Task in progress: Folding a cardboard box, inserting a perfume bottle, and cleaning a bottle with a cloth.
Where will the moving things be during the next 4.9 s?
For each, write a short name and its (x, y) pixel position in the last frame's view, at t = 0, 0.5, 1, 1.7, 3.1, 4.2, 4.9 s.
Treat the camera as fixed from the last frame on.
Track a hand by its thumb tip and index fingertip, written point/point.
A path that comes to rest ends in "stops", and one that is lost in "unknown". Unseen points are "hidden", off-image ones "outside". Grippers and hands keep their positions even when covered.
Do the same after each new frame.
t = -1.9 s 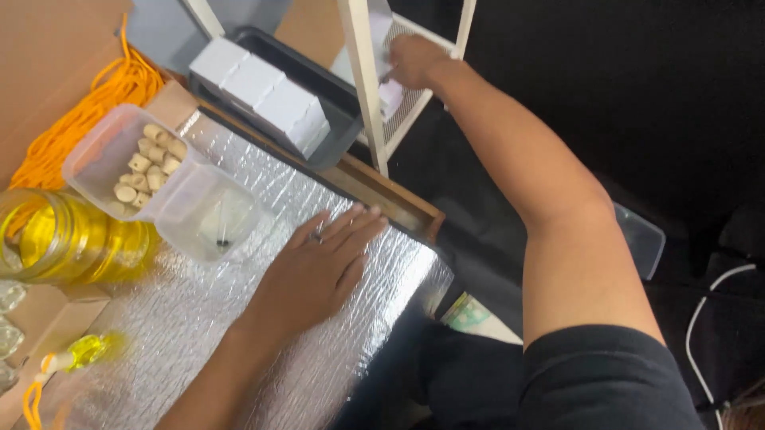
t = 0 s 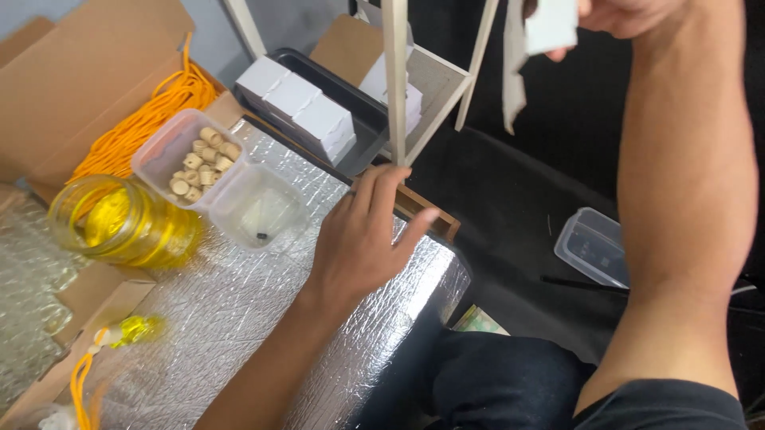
small folding cardboard box: hidden (208, 300) (232, 408) (202, 407) (192, 400) (180, 395) (175, 413)
left hand: (433, 216)/(411, 174) (238, 305)/(233, 276) (185, 397)/(182, 390) outside/(141, 425) (184, 428)/(146, 390) outside/(157, 394) (179, 425)/(148, 383)

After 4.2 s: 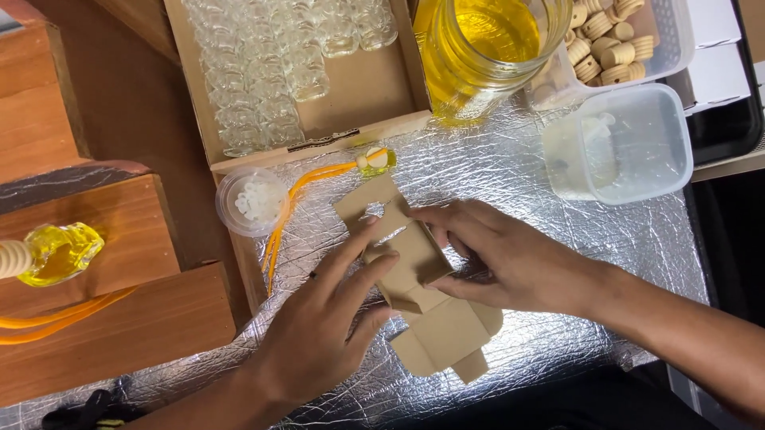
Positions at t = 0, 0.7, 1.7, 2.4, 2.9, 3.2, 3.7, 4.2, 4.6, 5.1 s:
small folding cardboard box: (412, 275) (392, 284) (411, 284) (413, 284) (414, 298) (413, 301) (408, 298) (403, 298) (432, 286) (429, 289)
left hand: (392, 305)/(395, 257) (384, 295)/(365, 226) (381, 300)/(372, 232) (376, 303)/(374, 228) (385, 305)/(358, 216) (381, 295)/(386, 242) (370, 290)/(387, 243) (368, 288)/(374, 235) (386, 307)/(377, 230) (391, 327)/(389, 244)
right hand: (437, 291)/(408, 215) (437, 298)/(425, 235) (449, 320)/(435, 228) (447, 318)/(436, 230) (452, 316)/(458, 221) (438, 310)/(436, 253) (435, 307)/(414, 245) (429, 300)/(405, 236) (470, 289)/(418, 253) (479, 282)/(418, 259)

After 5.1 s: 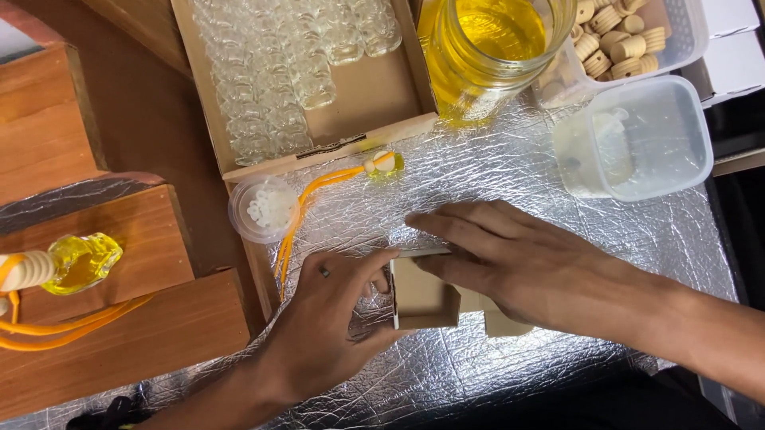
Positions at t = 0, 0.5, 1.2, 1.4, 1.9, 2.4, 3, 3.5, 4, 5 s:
small folding cardboard box: (440, 294) (422, 298) (430, 268) (429, 264) (436, 266) (438, 263) (434, 287) (425, 274) stops
left hand: (402, 333)/(398, 250) (403, 338)/(390, 252) (402, 325)/(375, 316) (409, 341)/(394, 286) (413, 341)/(405, 269) (415, 342)/(408, 270) (418, 342)/(357, 292) (408, 313)/(386, 235) (404, 310)/(384, 229) (391, 307)/(387, 238)
right hand: (490, 286)/(428, 264) (423, 377)/(373, 262) (459, 323)/(434, 240) (472, 314)/(460, 243) (472, 314)/(470, 271) (462, 341)/(464, 264) (475, 325)/(480, 273) (468, 321)/(461, 237) (467, 319)/(457, 234) (468, 318)/(451, 236)

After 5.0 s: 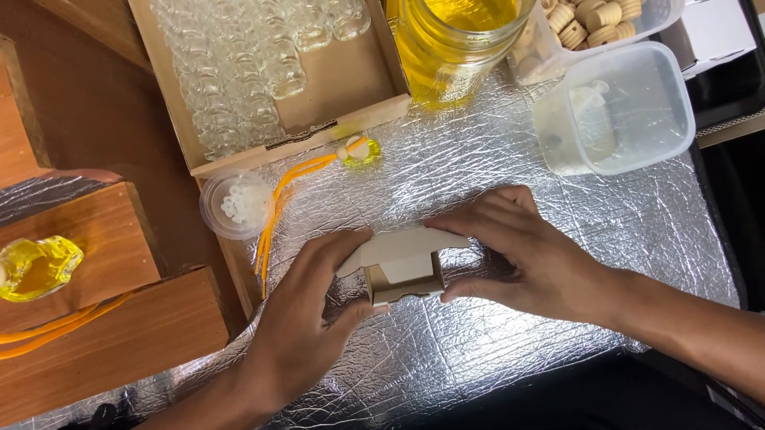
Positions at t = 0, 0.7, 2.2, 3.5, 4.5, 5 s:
small folding cardboard box: (402, 263) (402, 266) (400, 266) (375, 245) (373, 242) (366, 240)
yellow perfume bottle with orange cord: (360, 152) (360, 152) (369, 149) (376, 384) (380, 251) (385, 241)
left hand: (374, 300)/(367, 230) (372, 300)/(367, 230) (388, 317)/(367, 246) (363, 294)/(338, 222) (355, 296)/(321, 232) (345, 292)/(348, 251)
right hand: (451, 307)/(429, 224) (447, 289)/(430, 231) (354, 172)/(346, 154) (401, 421)/(377, 420) (396, 277)/(403, 264) (378, 311)/(361, 284)

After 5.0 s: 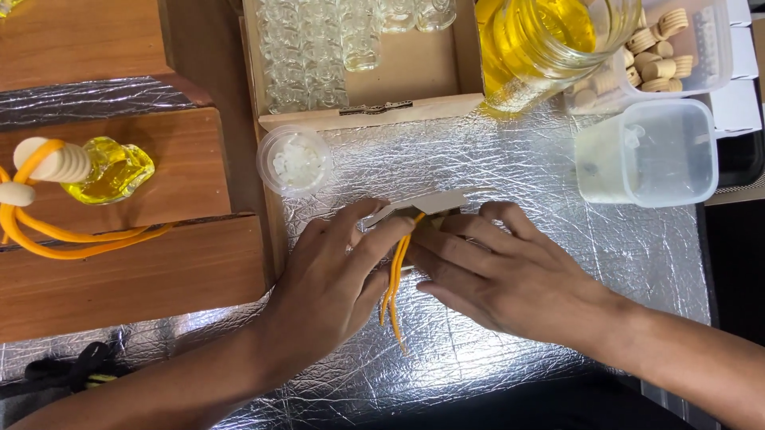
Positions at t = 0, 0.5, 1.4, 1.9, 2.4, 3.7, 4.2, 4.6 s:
left hand: (382, 266)/(407, 223) (370, 277)/(417, 226) (386, 266)/(403, 218) (399, 270)/(416, 213) (402, 268)/(409, 214) (404, 262)/(400, 209) (399, 263)/(404, 224) (395, 265)/(389, 232)
right hand: (419, 288)/(409, 258) (420, 277)/(378, 285) (411, 275)/(392, 273) (435, 259)/(426, 253) (450, 245)/(437, 237) (473, 252)/(410, 217) (471, 254)/(434, 242) (460, 264)/(416, 237)

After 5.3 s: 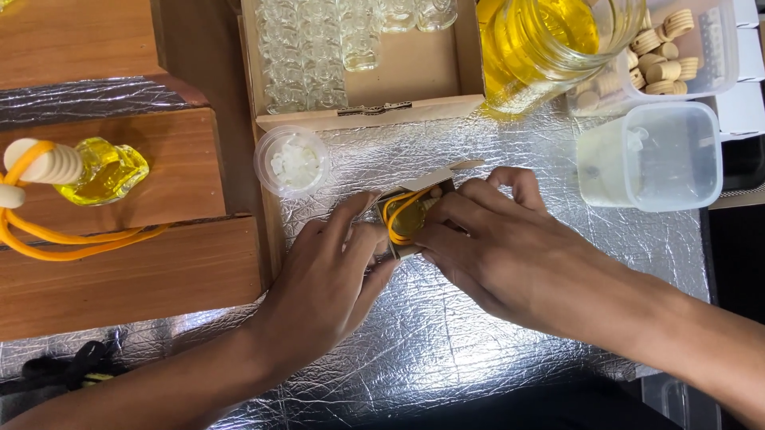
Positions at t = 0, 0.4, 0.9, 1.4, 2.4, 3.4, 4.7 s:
left hand: (395, 267)/(384, 244) (396, 263)/(398, 222) (394, 267)/(384, 244) (391, 271)/(405, 232) (394, 273)/(420, 226) (385, 266)/(416, 223) (392, 263)/(380, 261)
right hand: (432, 261)/(422, 250) (420, 274)/(402, 245) (421, 266)/(400, 231) (476, 267)/(419, 235) (489, 251)/(451, 224) (490, 249)/(448, 218) (471, 231)/(482, 212)

